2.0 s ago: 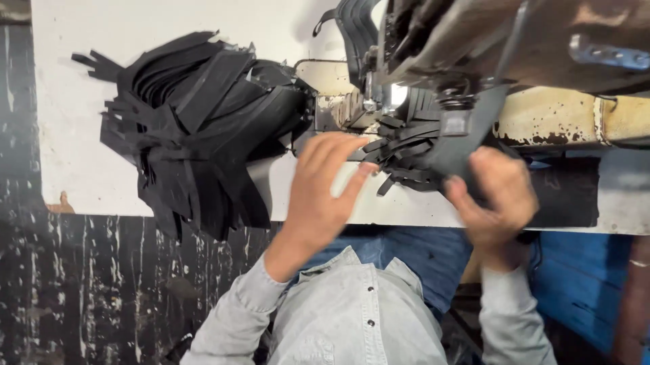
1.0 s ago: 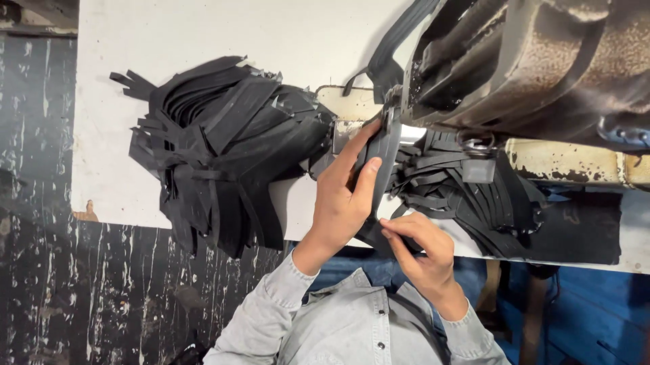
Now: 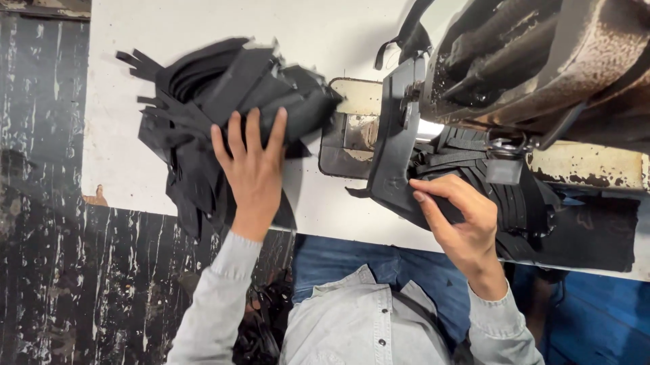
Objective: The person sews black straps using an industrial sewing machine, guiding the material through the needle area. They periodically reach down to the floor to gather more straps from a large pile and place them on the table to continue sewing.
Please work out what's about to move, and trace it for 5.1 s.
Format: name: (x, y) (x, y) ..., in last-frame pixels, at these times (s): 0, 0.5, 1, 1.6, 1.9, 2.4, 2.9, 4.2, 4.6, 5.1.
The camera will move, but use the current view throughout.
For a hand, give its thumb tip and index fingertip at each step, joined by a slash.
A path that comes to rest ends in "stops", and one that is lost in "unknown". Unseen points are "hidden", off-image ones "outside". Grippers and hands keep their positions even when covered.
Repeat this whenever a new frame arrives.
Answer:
black V-shaped strap: (392, 167) (391, 167) (407, 139) (398, 129) (399, 117) (399, 49) (350, 46) (388, 159) (385, 168) (388, 139)
left hand: (278, 145)/(281, 112) (386, 187)/(378, 150) (395, 156)/(387, 131) (394, 172)/(385, 131) (380, 175)/(379, 140) (389, 124)/(388, 98) (382, 86)/(370, 87) (377, 193)/(366, 145) (376, 190)/(365, 142) (378, 171)/(369, 142)
right hand: (420, 195)/(417, 181) (418, 195)/(416, 179) (443, 157)/(441, 139) (415, 160)/(419, 141) (416, 152)/(417, 140) (420, 152)/(420, 140) (450, 173)/(446, 161) (409, 145)/(408, 129) stops

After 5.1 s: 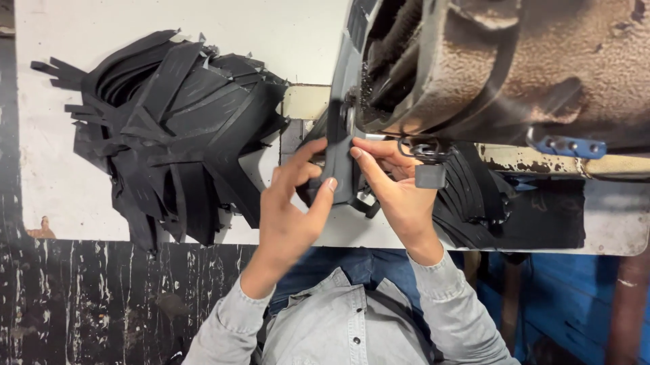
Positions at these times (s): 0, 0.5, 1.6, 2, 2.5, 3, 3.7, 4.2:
black V-shaped strap: (340, 152) (341, 107) (328, 122) (344, 103) (336, 86) (339, 97) (353, 187) (351, 154)
left hand: (332, 186)/(319, 158) (334, 127)/(331, 80) (329, 191)/(317, 157) (333, 172)/(323, 136) (332, 132)/(328, 101) (334, 102)/(348, 90) (340, 153)/(335, 113) (340, 162)/(335, 123)
right hand: (361, 156)/(359, 141) (362, 160)/(358, 147) (359, 154)/(358, 138) (364, 154)/(363, 139) (370, 150)/(367, 137) (414, 130)/(414, 113) (362, 227)/(368, 209) (376, 183)/(375, 164)

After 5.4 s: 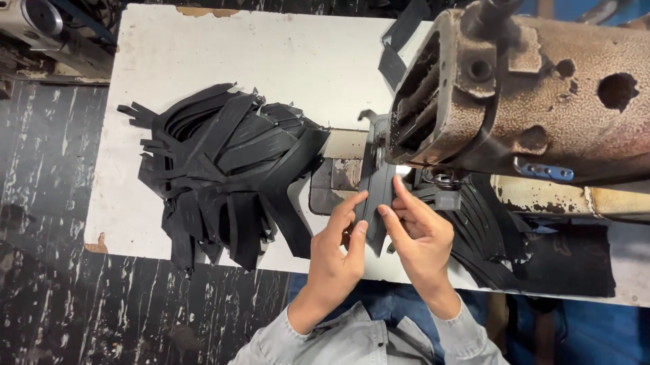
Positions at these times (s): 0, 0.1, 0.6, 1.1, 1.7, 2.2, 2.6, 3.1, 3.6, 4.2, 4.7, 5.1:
black V-shaped strap: (379, 182) (379, 178) (374, 144) (377, 134) hidden hidden hidden hidden hidden hidden hidden hidden
black V-shaped strap: hidden hidden (478, 215) (374, 224) (371, 222) (376, 189) (385, 180) (376, 181) (378, 139) (364, 142) (368, 204) (372, 200)
left hand: (363, 223)/(362, 191) (365, 218)/(364, 188) (368, 171)/(368, 154) (372, 216)/(366, 185) (369, 183)/(363, 158) (367, 209)/(359, 186) (366, 164)/(368, 142) (368, 215)/(364, 182) (373, 172)/(370, 151) (361, 143)/(355, 144) (364, 226)/(354, 192) (369, 235)/(362, 211)
right hand: (383, 213)/(396, 178) (391, 212)/(402, 178) (473, 202)/(496, 193) (362, 283)/(368, 268) (382, 252)/(383, 243) (401, 205)/(400, 195) (404, 189)/(404, 171) (395, 190)/(396, 178) (402, 189)/(404, 177) (425, 193)/(417, 190) (390, 186)/(390, 170) (393, 187)/(391, 173)

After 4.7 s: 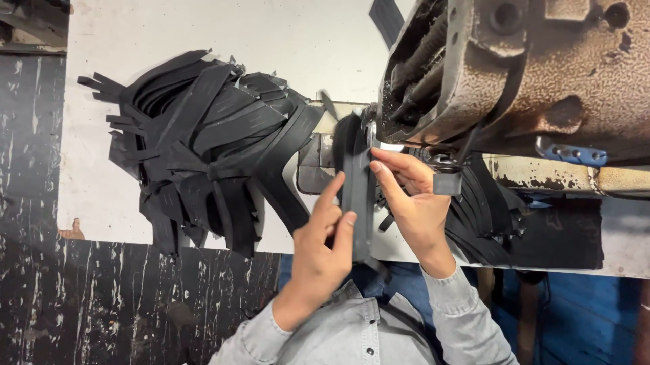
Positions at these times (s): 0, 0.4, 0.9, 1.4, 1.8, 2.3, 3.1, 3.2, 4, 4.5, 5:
black V-shaped strap: (354, 188) (362, 181) (365, 142) (368, 111) (351, 136) (364, 129) (345, 87) (353, 89) (384, 195) (379, 195) (381, 165)
left hand: (349, 215)/(338, 177) (355, 225)/(347, 199) (352, 173)/(344, 134) (356, 137)/(355, 98) (360, 165)/(360, 145) (351, 207)/(344, 167) (357, 144)/(354, 124) (357, 140)/(356, 118) (369, 169)/(367, 135) (367, 163)/(362, 126) (364, 185)/(362, 151)
right hand: (377, 169)/(377, 151) (381, 170)/(379, 154) (380, 170)/(379, 155) (396, 171)/(389, 150) (384, 172)/(383, 157) (384, 172)/(382, 156) (410, 159)/(409, 163) (420, 157)/(419, 158) (375, 229)/(388, 198) (382, 233)/(386, 221) (401, 188)/(402, 170)

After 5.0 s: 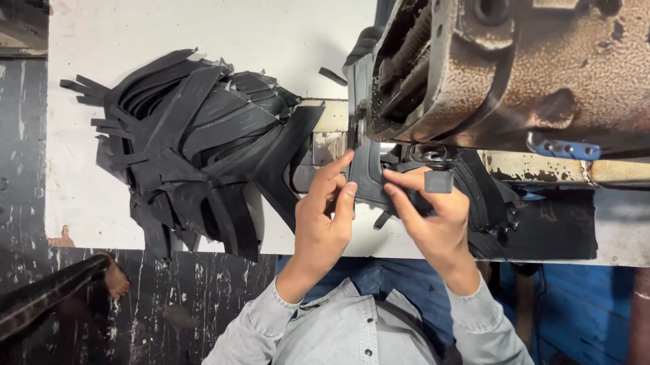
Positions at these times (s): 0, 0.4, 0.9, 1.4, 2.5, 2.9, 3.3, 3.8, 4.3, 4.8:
black V-shaped strap: (367, 167) (371, 155) (367, 161) (359, 125) outside stops
black V-shaped strap: hidden hidden hidden (468, 178) (351, 203) (356, 195) (358, 162) (363, 167) (360, 135) (367, 135)
left hand: (353, 187)/(350, 153) (354, 157)/(351, 136) (352, 179)/(347, 143) (350, 177)/(347, 148) (350, 176)/(346, 150) (352, 177)/(339, 141) (352, 188)/(343, 154) (346, 132)/(350, 101) (348, 182)/(342, 147) (356, 106)/(369, 70)
right hand: (391, 189)/(391, 171) (398, 161)/(408, 159) (368, 196)/(386, 157) (439, 165)/(449, 156) (358, 247)/(360, 237) (375, 226)/(374, 213) (388, 184)/(384, 169) (377, 177)/(379, 153) (363, 199)/(378, 159) (373, 169)/(382, 141)

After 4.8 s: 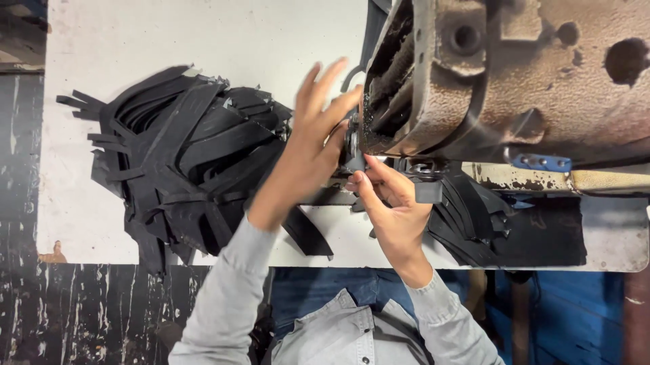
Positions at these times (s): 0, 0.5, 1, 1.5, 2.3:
black V-shaped strap: (352, 147) (344, 190) (344, 187) (346, 148) (325, 111)
left hand: (341, 120)/(353, 86) (332, 188)/(326, 158) (338, 230)/(326, 193) (337, 185)/(327, 146) (344, 141)/(347, 127)
right hand: (360, 180)/(368, 153) (383, 168)/(378, 168) (364, 172)/(362, 158) (365, 169)/(363, 155) (385, 156)/(386, 144)

